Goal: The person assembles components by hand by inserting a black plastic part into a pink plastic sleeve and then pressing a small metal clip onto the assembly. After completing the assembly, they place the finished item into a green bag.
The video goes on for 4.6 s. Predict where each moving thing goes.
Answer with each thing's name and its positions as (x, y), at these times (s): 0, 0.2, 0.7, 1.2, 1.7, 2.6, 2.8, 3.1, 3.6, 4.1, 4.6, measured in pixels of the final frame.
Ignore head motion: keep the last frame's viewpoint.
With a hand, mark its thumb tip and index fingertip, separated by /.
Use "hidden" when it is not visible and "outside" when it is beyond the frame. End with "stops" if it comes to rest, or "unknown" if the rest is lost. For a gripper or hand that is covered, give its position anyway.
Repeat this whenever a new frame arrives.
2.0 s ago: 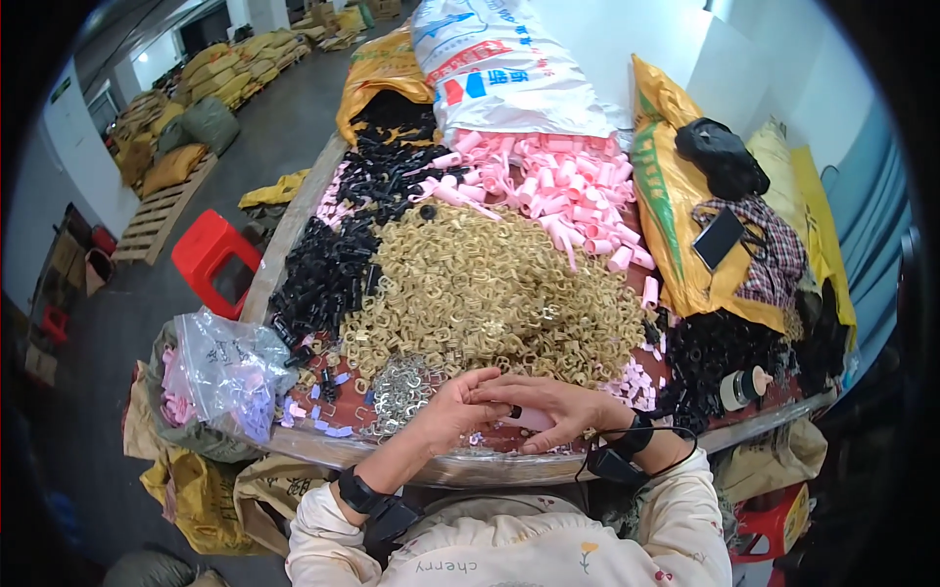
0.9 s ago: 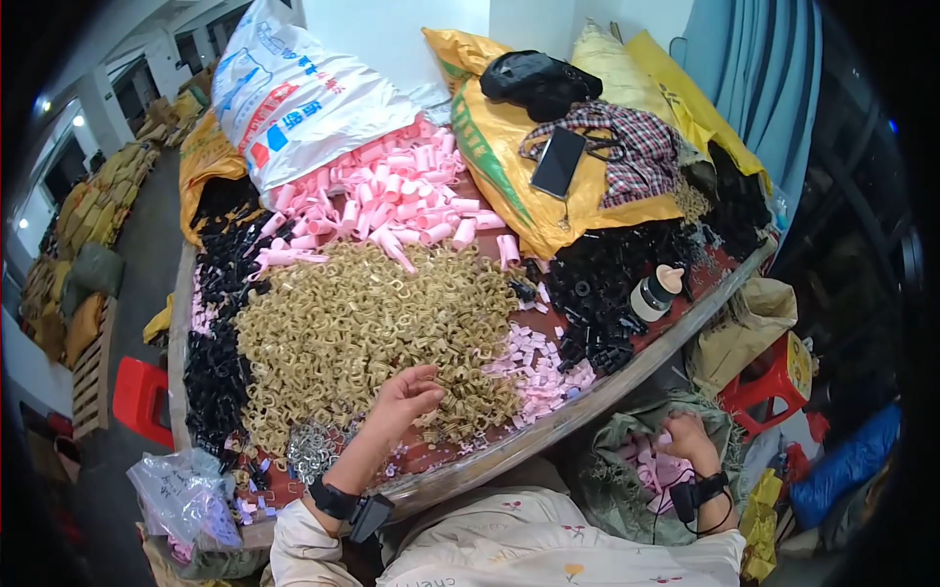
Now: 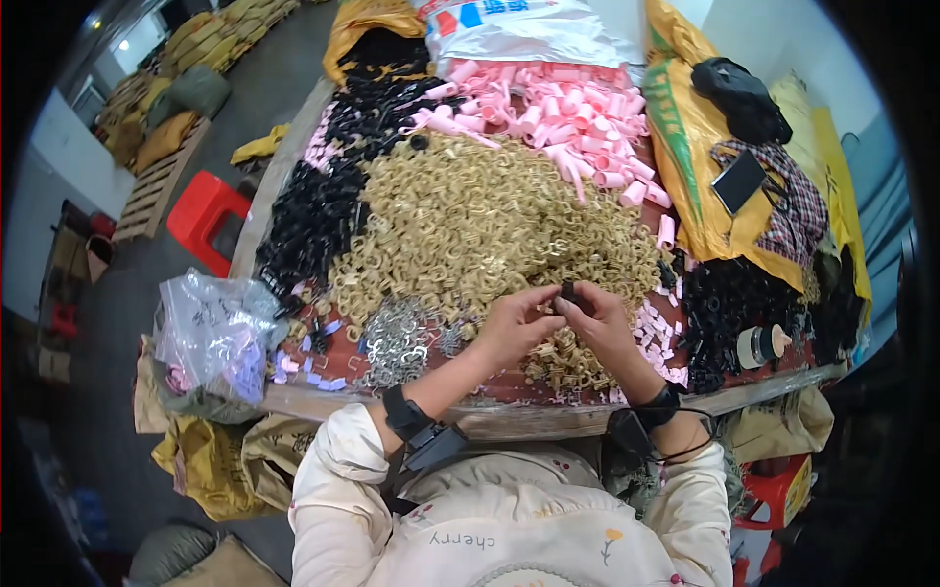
black plastic part: (567, 293) (514, 294) (444, 309) (482, 309) (506, 334) (484, 315) (486, 314) (485, 314) (484, 313) (484, 325) (501, 327)
left hand: (561, 321)/(561, 290) (517, 313)/(517, 285) (444, 321)/(453, 314) (492, 318)/(499, 310) (527, 321)/(527, 323) (505, 312)/(505, 319) (506, 312)/(503, 320) (505, 312)/(506, 319) (502, 313)/(504, 320) (484, 309)/(498, 320) (498, 318)/(506, 330)
right hand: (562, 306)/(564, 302) (518, 303)/(513, 303) (497, 374)/(488, 360) (519, 350)/(513, 340) (541, 331)/(543, 319) (517, 328)/(521, 326) (515, 325)/(522, 325) (513, 325)/(523, 327) (513, 326)/(519, 327) (512, 324)/(519, 325) (511, 339)/(509, 333)

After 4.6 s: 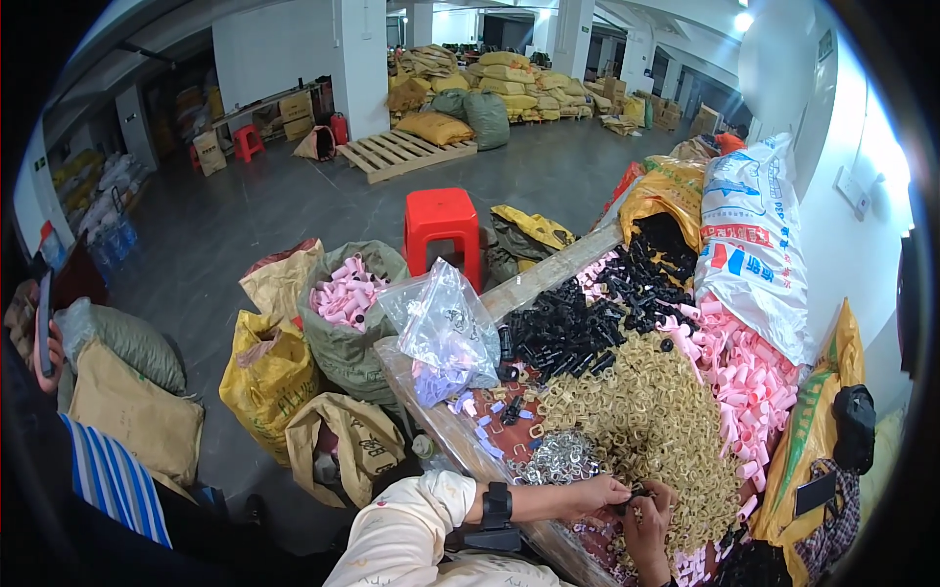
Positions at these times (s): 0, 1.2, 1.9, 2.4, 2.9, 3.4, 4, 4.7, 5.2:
black plastic part: (632, 499) (588, 472) (553, 455) (571, 453) (575, 445) (573, 450) (569, 449) (573, 457) (576, 463)
left hand: (632, 493)/(629, 503) (581, 467)/(591, 471) (540, 452)/(549, 453) (555, 452)/(565, 453) (561, 445)/(571, 445) (560, 451)/(571, 448) (558, 451)/(569, 450) (559, 458)/(572, 460) (559, 466)/(572, 464)
right hand: (633, 510)/(637, 505) (612, 481)/(617, 472) (581, 463)/(585, 458) (585, 459)/(584, 464) (587, 458)/(585, 463) (588, 461)/(586, 462) (588, 459)/(586, 463) (589, 469)/(585, 471) (583, 472)/(586, 473)

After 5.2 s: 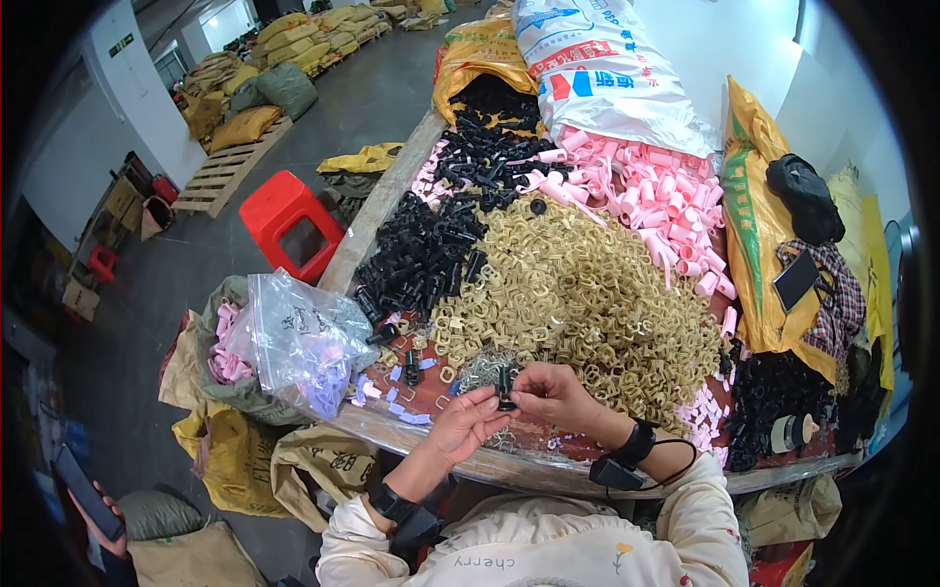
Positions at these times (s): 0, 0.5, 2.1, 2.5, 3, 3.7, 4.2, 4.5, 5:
black plastic part: (505, 389) (510, 392) (506, 380) (509, 382) (519, 386) (507, 382) (515, 380) (526, 377) (543, 382)
left hand: (490, 401)/(503, 389) (496, 404)/(508, 394) (494, 393)/(503, 380) (496, 396)/(506, 384) (506, 398)/(518, 389) (500, 393)/(504, 385) (507, 390)/(513, 384) (523, 390)/(527, 383) (541, 390)/(546, 389)
right hand: (516, 397)/(520, 395) (521, 406)/(525, 401) (526, 396)/(525, 382) (524, 384)/(530, 385) (520, 385)/(528, 388) (547, 408)/(556, 398) (553, 405)/(557, 400) (552, 408)/(552, 405) (559, 390)/(556, 373)

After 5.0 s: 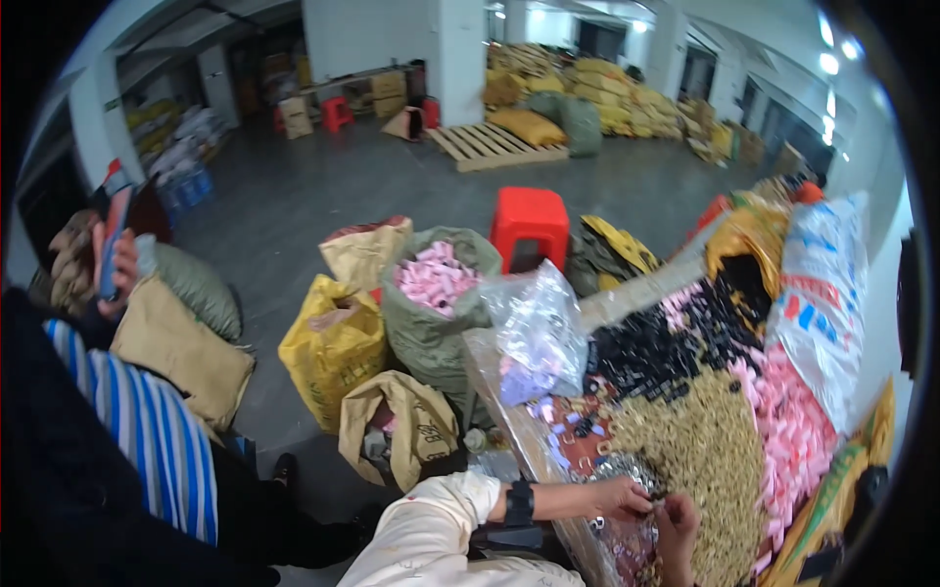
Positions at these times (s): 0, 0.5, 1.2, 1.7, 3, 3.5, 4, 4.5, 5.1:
black plastic part: (655, 502) hidden hidden (668, 507) (658, 484) (669, 504) (659, 533) hidden hidden
pink plastic sleeve: hidden hidden hidden hidden (759, 508) (743, 534) (673, 547) (658, 537) (650, 530)
tan plastic ring: hidden hidden hidden hidden (654, 483) (664, 501) hidden hidden hidden
left hand: (649, 506)/(650, 508) (663, 492)/(660, 499) (662, 504)/(659, 511) (664, 508)/(661, 515) (657, 478)/(657, 478) (667, 497)/(669, 494) (664, 537)/(668, 531) (653, 526)/(655, 526) (657, 522)/(658, 520)
right hand: (655, 516)/(664, 503) (661, 513)/(670, 499) (652, 534)/(665, 522) (662, 538)/(677, 516) (757, 516)/(772, 502) (748, 536)/(741, 532) (686, 545)/(676, 538) (677, 531)/(663, 525) (638, 544)/(654, 502)

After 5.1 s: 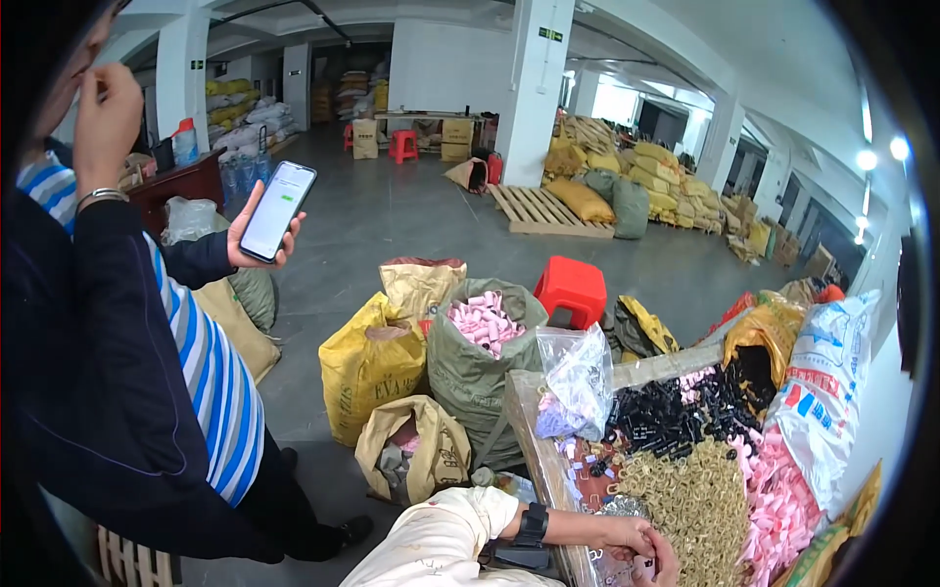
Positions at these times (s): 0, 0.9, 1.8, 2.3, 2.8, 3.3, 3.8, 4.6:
pink plastic sleeve: (646, 559) (656, 552) (651, 550) (666, 546) (663, 557) outside hidden hidden
left hand: (653, 554)/(653, 553) (662, 539)/(664, 541) (682, 525)/(679, 561) (669, 549)/(671, 547) (668, 552)/(676, 546) (657, 574)/(660, 569) (653, 581)/(656, 582) (651, 552)/(654, 555)
right hand: (636, 566)/(653, 533) (642, 560)/(665, 527) (649, 549)/(656, 529) (663, 546)/(683, 524) (647, 565)/(676, 537) outside unknown

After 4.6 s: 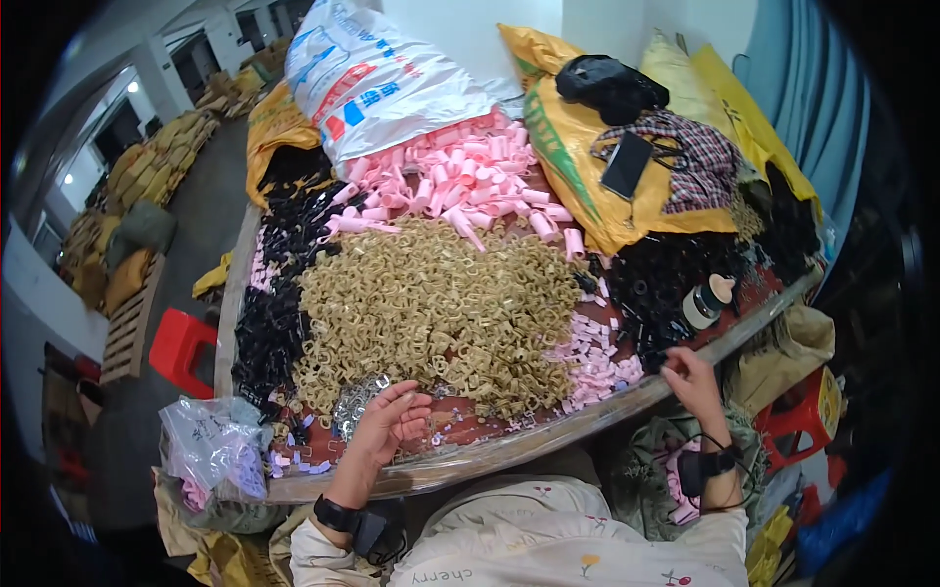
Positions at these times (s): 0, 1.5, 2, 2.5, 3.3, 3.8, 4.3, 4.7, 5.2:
black plastic part: hidden (307, 403) (358, 448) (380, 439) (394, 415) (387, 411) (384, 409) (398, 411) (410, 411)
short black plastic piece: (656, 360) (311, 366) stops
left hand: (407, 396)/(416, 383) (314, 400)/(306, 388) (355, 459)/(355, 438) (389, 446)/(384, 423) (408, 417)/(399, 414) (399, 411)/(393, 412) (398, 408)/(402, 405) (394, 405)/(408, 397) (406, 409)/(422, 410)
right hand: (667, 372)/(672, 356) (561, 288)/(561, 283) (407, 437)/(407, 431) (410, 430)/(410, 423) (403, 410)/(394, 404) (402, 409)/(400, 411) (402, 411)/(405, 409) (408, 421)/(402, 411) (418, 420)/(414, 416)

